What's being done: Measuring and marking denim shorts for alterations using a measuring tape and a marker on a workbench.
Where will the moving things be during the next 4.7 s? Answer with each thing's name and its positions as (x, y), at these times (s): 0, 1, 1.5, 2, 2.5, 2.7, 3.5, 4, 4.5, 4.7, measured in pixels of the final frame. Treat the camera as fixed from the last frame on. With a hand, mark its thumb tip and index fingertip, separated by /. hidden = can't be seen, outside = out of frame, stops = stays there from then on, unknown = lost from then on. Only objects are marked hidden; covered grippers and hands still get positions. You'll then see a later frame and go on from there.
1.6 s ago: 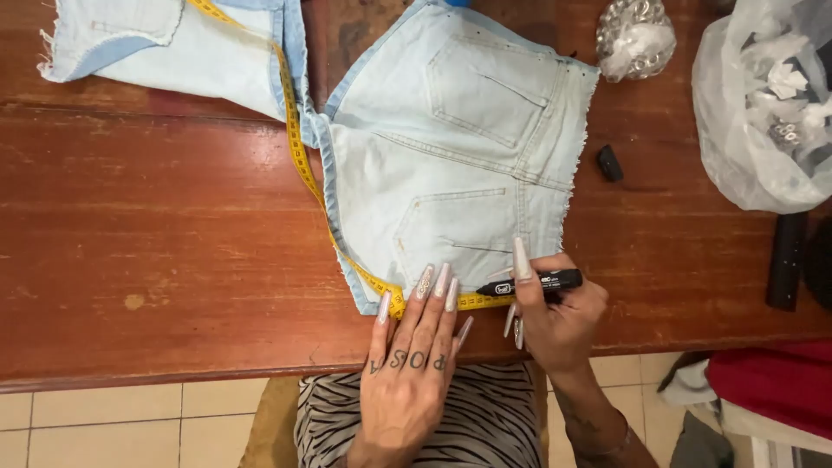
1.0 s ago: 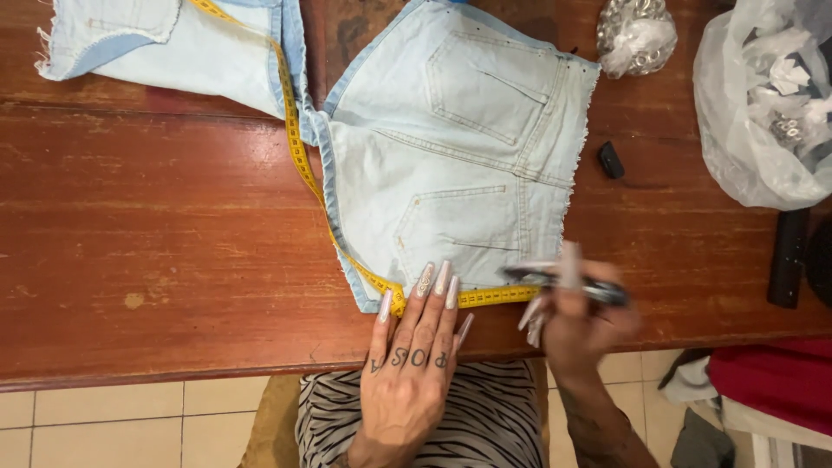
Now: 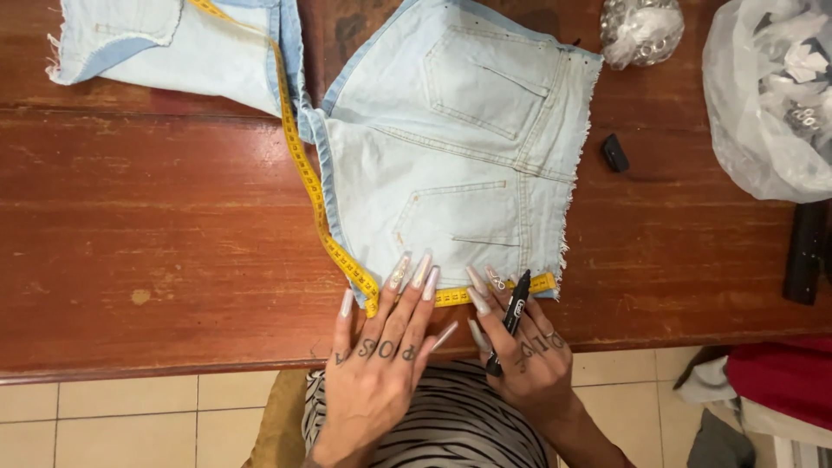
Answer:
black marker pen: (511, 321) (621, 286) (513, 253) (505, 280) (500, 280) (497, 279) (494, 329) (491, 330) (493, 328) (496, 324)
yellow measuring tape: (309, 179) (312, 184) (314, 187) (313, 188) (311, 188) (311, 187) (300, 200) stops
left hand: (441, 337)/(430, 294) (441, 331)/(434, 290) (439, 329)/(435, 291) (430, 332)/(434, 292) (436, 332)/(433, 288) (435, 332)/(434, 290) (385, 322)/(383, 277) (407, 340)/(388, 299) (399, 344)/(399, 302) (400, 339)/(398, 301)
right hand: (472, 325)/(478, 307) (637, 310)/(647, 254) (526, 238)/(499, 241) (498, 269)/(488, 271) (493, 269)/(486, 274) (490, 269)/(487, 277) (454, 335)/(463, 311) (454, 340)/(457, 310) (458, 336)/(461, 309) (462, 333)/(464, 307)

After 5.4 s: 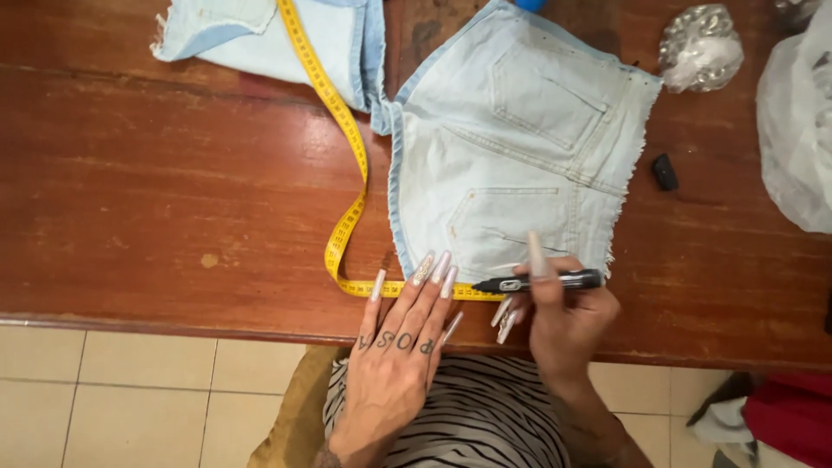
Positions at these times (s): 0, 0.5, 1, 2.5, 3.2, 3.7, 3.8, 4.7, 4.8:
black marker pen: (538, 282) (514, 276) (521, 276) (497, 322) (497, 320) (498, 318) (496, 318) (608, 314) (590, 300)
left hand: (443, 330)/(450, 291) (442, 331)/(448, 293) (442, 334)/(448, 295) (407, 326)/(406, 275) (405, 319)/(409, 275) (409, 330)/(415, 281) (406, 328)/(413, 280) stops
right hand: (540, 262)/(522, 272) (512, 259)/(500, 267) (521, 264)/(512, 266) (476, 337)/(474, 305) (475, 333)/(474, 305) (473, 331)/(473, 304) (474, 332)/(473, 302) (638, 344)/(636, 274) (621, 316)/(593, 270)

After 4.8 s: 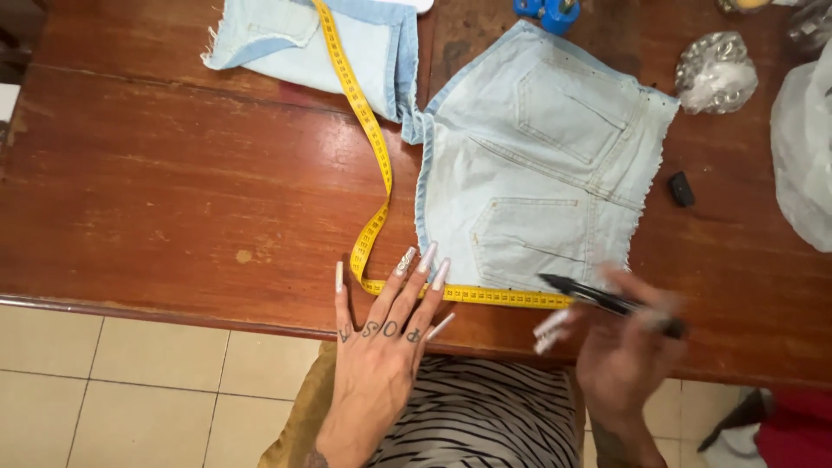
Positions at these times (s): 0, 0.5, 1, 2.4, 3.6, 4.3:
black marker pen: (611, 304) (507, 279) (505, 273) stops
left hand: (422, 328)/(438, 282) (436, 323)/(441, 280) (421, 327)/(429, 273) (424, 323)/(404, 268) stops
right hand: (643, 319)/(614, 276) (510, 267)/(508, 272) (506, 262)/(501, 269) stops

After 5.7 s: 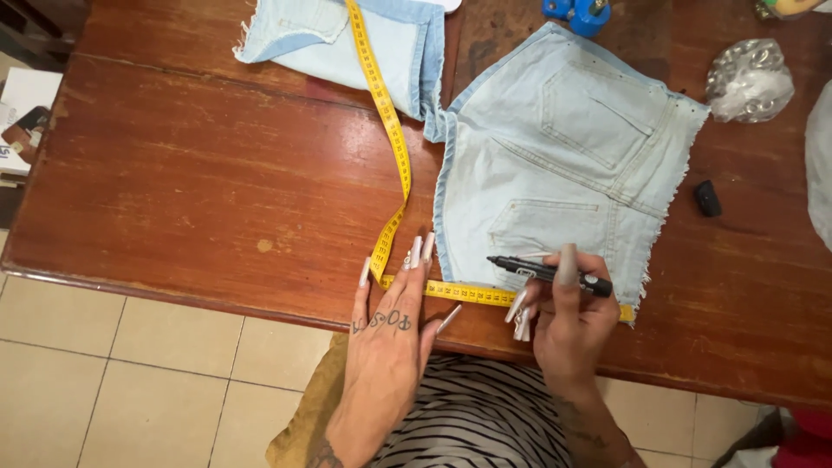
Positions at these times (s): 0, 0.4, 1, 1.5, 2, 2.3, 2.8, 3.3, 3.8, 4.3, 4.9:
black marker pen: (550, 274) (522, 275) (517, 277) (515, 278) (513, 278) (624, 260) (704, 343) (775, 352) (775, 341) (792, 294) (790, 97)
yellow measuring tape: (407, 191) (407, 190) (407, 190) (407, 188) (406, 189) (404, 193) (403, 184) (382, 149) (343, 127) stops
light blue denim shorts: (529, 162) (529, 162) (529, 162) (529, 162) (529, 162) (529, 162) (529, 162) (529, 162) (529, 162) (529, 162) (496, 190)
left hand: (439, 317)/(420, 265) (437, 319)/(421, 263) (435, 319)/(420, 267) (437, 319)/(422, 266) (437, 319)/(423, 266) (445, 321)/(423, 254) (422, 348)/(441, 277) (330, 236)/(319, 158) (483, 318)/(510, 248) (467, 340)/(505, 270) (540, 94)/(512, 28)
right hand: (568, 262)/(548, 264) (524, 269)/(524, 268) (517, 270)/(516, 272) (512, 273)/(511, 272) (511, 276)/(509, 274) (651, 280)/(639, 246) (638, 345)/(678, 333) (694, 336)/(736, 326) (715, 348)/(747, 327) (712, 307)/(760, 280) (693, 148)/(737, 97)

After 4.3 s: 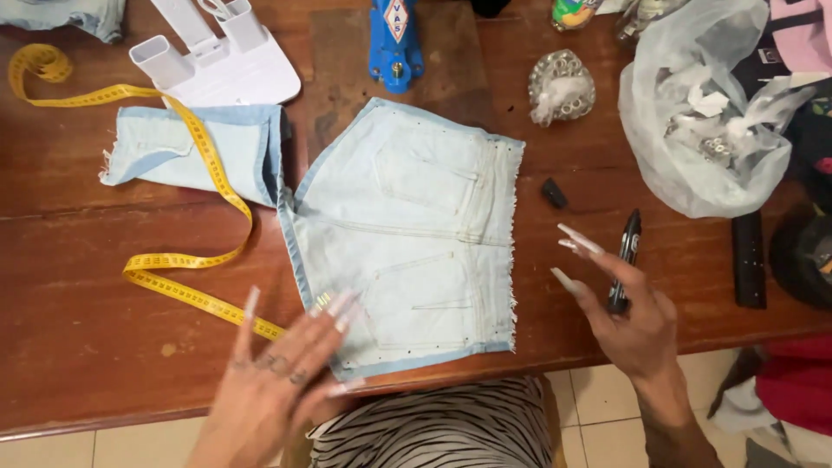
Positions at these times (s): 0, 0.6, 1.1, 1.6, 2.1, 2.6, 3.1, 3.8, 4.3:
black marker pen: (625, 260) (566, 101) (659, 84) (664, 274) (596, 251) (522, 309) (492, 299) (499, 192) (508, 193)
light blue denim shorts: (380, 234) (382, 232) (394, 199) (398, 251) (400, 265) (395, 256) (412, 285) (433, 290) (400, 265)
left hand: (353, 385)/(357, 317) (388, 143)/(345, 96) (308, 129)/(295, 99) (290, 351)/(281, 323) (349, 243)/(332, 191) (419, 197)/(407, 179) (386, 222)/(437, 206) (413, 243)/(445, 212) (476, 364)/(504, 301)
right hand: (575, 287)/(599, 255) (514, 159)/(532, 110) (563, 125)/(622, 72) (590, 319)/(645, 294) (537, 269)/(567, 246) (477, 319)/(489, 308) (438, 338)/(469, 282) (484, 231)/(474, 202) (483, 221)/(485, 203)

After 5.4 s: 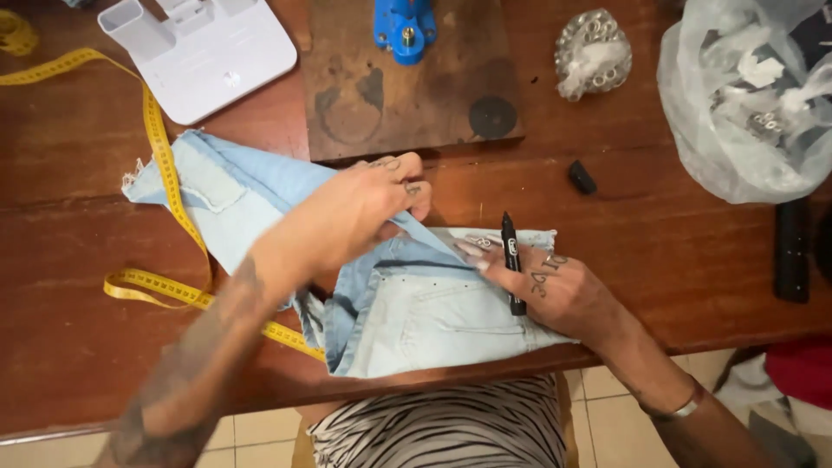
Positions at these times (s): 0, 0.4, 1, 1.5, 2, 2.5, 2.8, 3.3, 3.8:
black marker pen: (512, 264) (508, 267) (513, 266) (516, 264) (514, 270) (513, 273) (511, 271) (572, 263) (572, 258)
light blue denim shorts: (397, 289) (398, 294) (398, 299) (392, 296) (388, 296) (385, 298) (400, 305) (431, 295) (389, 289)
left hand: (394, 239)/(407, 221) (385, 384)/(382, 247) (389, 292)/(365, 296) (371, 294)/(350, 298) (364, 283)/(383, 238) (342, 294)/(369, 241) (408, 287)/(413, 243) (420, 308)/(430, 245) (503, 313)/(511, 254)
right hand: (503, 281)/(471, 267) (513, 274)/(476, 267) (489, 290)/(476, 261) (479, 295)/(474, 257) (489, 308)/(476, 269) (489, 310)/(474, 271) (490, 307)/(475, 273) (549, 316)/(541, 251) (539, 311)/(546, 246)

